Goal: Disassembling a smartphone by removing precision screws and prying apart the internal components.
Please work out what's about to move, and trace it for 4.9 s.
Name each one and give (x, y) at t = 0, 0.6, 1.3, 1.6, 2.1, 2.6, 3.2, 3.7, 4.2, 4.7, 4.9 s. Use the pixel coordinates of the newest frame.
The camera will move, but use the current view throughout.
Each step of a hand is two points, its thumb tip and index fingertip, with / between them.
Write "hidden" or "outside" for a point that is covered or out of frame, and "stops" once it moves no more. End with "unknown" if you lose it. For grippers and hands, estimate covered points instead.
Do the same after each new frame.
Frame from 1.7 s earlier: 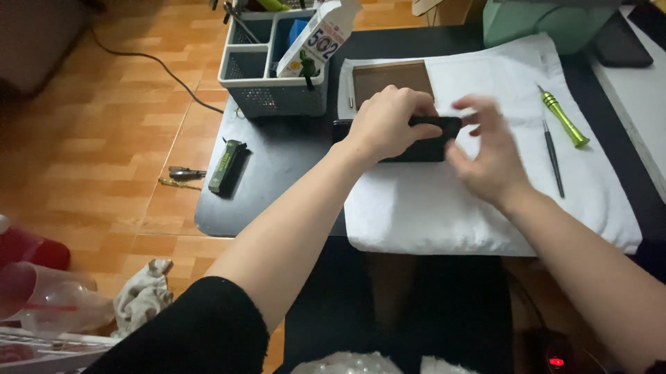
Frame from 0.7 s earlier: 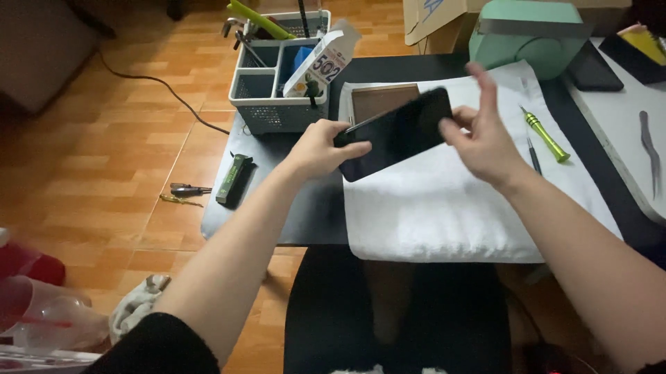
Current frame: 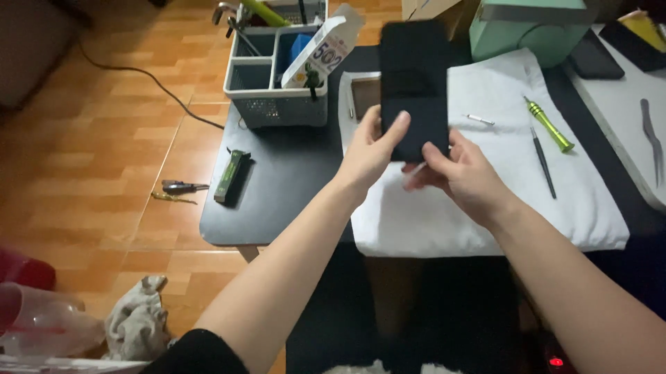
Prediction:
plain black smartphone: (414, 90) (438, 97) (491, 89) (505, 91) (497, 79) (495, 92) (464, 107) (453, 111) (431, 104) stops
dark blue smartphone with stickers on its back: (593, 57) (593, 57) (593, 57) (593, 57) (593, 57) (595, 65) (622, 54) (579, 94) (421, 178) (422, 185) (422, 185)
left hand: (408, 114)/(399, 107) (421, 78)/(427, 115) (487, 84)/(469, 115) (502, 84)/(462, 105) (494, 64)/(465, 86) (491, 78)/(473, 99) (458, 92)/(445, 108) (438, 99)/(447, 115) (429, 86)/(429, 107) (426, 83)/(424, 101) (422, 86)/(426, 104)
right hand: (422, 144)/(420, 144) (468, 130)/(450, 123) (549, 84)/(516, 99) (577, 97)/(572, 95) (576, 96)/(602, 60) (583, 101)/(599, 80) (623, 78)/(637, 83) (657, 91)/(652, 91) (465, 133)/(457, 127) (501, 128)/(502, 190) (502, 136)/(481, 149)

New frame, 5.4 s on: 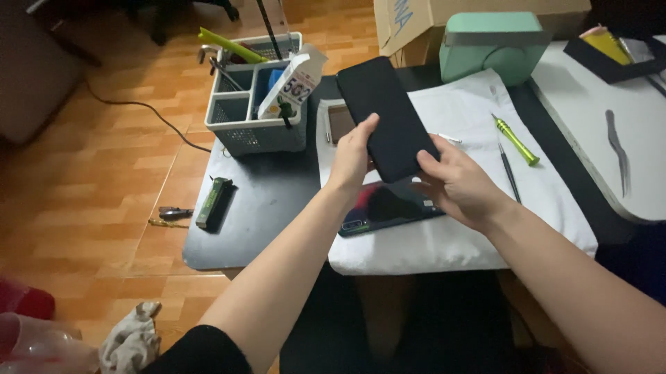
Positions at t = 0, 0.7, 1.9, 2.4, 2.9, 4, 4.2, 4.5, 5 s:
plain black smartphone: (387, 118) (564, 95) (557, 85) (549, 78) (540, 72) (545, 89) stops
dark blue smartphone with stickers on its back: (390, 206) (390, 206) (390, 206) (390, 206) (390, 206) (377, 203) stops
left hand: (380, 112)/(390, 124) (353, 122)/(361, 135) (413, 175)/(407, 171) (411, 169)/(409, 168) (409, 170)/(408, 169) (353, 202)/(349, 186) (351, 204)/(351, 189) (353, 203)/(350, 190) (356, 188)/(354, 185)
right hand: (415, 146)/(398, 132) (614, 109)/(604, 107) (549, 117)/(552, 94) unknown

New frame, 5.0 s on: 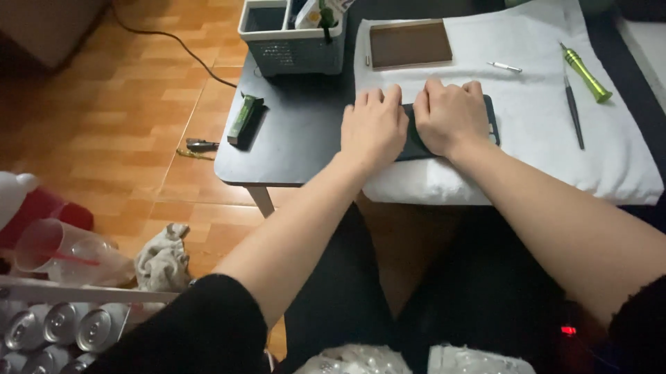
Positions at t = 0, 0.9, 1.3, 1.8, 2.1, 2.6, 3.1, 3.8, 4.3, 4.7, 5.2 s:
left hand: (398, 109)/(397, 106) (402, 95)/(395, 102) (405, 94)/(395, 103) (407, 94)/(396, 103) (405, 88)/(395, 103) (407, 93)/(397, 104) (407, 92)/(398, 104) (408, 97)/(402, 104) (409, 90)/(403, 95) (408, 89)/(398, 98) (417, 88)/(406, 106)

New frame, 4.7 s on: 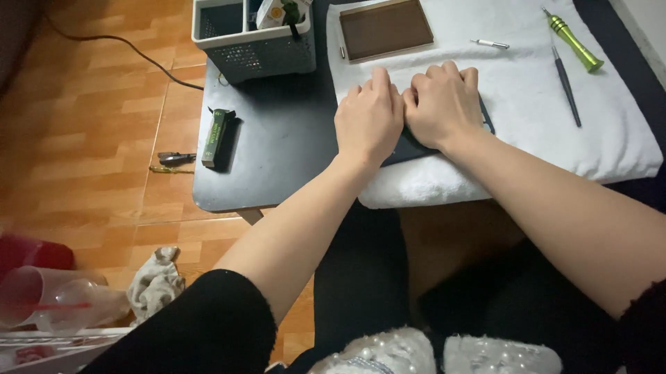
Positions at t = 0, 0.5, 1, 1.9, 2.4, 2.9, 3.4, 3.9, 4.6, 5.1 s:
left hand: (392, 87)/(383, 98) (403, 87)/(393, 106) (410, 84)/(392, 116) (401, 89)/(393, 111) stops
right hand: (412, 89)/(420, 105) (410, 85)/(421, 114) (413, 85)/(421, 125) (409, 83)/(425, 122) stops

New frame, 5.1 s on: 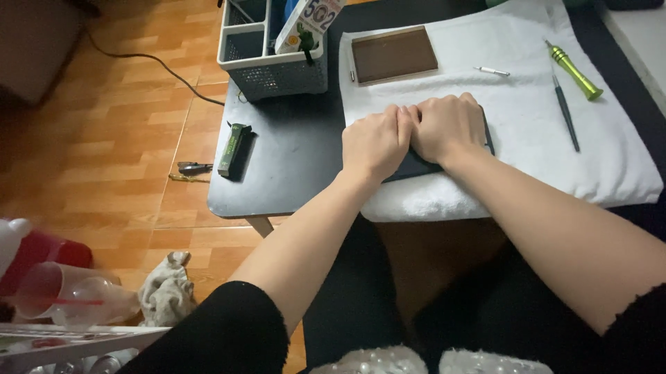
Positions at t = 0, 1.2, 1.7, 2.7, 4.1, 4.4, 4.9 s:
dark blue smartphone with stickers on its back: (416, 145) (417, 146) (433, 142) (430, 142) (415, 107) (414, 96) (420, 72)
left hand: (403, 109)/(397, 131) (395, 105)/(385, 133) (393, 105)/(387, 136) (398, 107)/(384, 139) (383, 81)/(373, 104) (396, 84)/(377, 93) (396, 64)/(366, 83)
right hand: (411, 110)/(425, 139) (424, 99)/(431, 120) (516, 88)/(519, 82) (493, 87)/(491, 132) (485, 57)/(469, 103) (486, 43)/(468, 93) (497, 31)/(488, 79)

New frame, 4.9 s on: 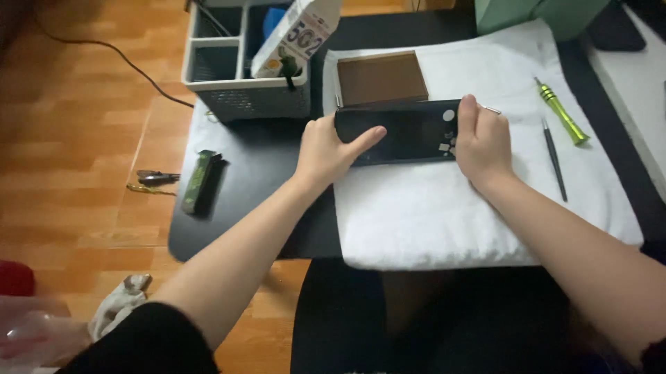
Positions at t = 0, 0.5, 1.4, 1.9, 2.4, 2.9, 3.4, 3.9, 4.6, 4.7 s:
dark blue smartphone with stickers on its back: (401, 132) (426, 116) (399, 112) (390, 130) (395, 126) (410, 136) (429, 145) (441, 172) (406, 180) (407, 178)
left hand: (379, 129)/(347, 145) (393, 111)/(360, 107) (385, 103)/(346, 104) (372, 145)/(331, 140) (376, 140)/(334, 136) (391, 131)/(346, 131) (403, 145)/(357, 143) (409, 172)/(363, 158) (354, 197)/(338, 176) (355, 197)/(338, 176)
right hand: (474, 95)/(465, 136) (496, 102)/(501, 127) (448, 105)/(449, 110) (432, 107)/(436, 113) (436, 103)/(440, 107) (454, 115)/(459, 117) (486, 118)/(492, 118) (500, 163)/(509, 157) (508, 173)/(489, 128) (507, 168)/(487, 119)

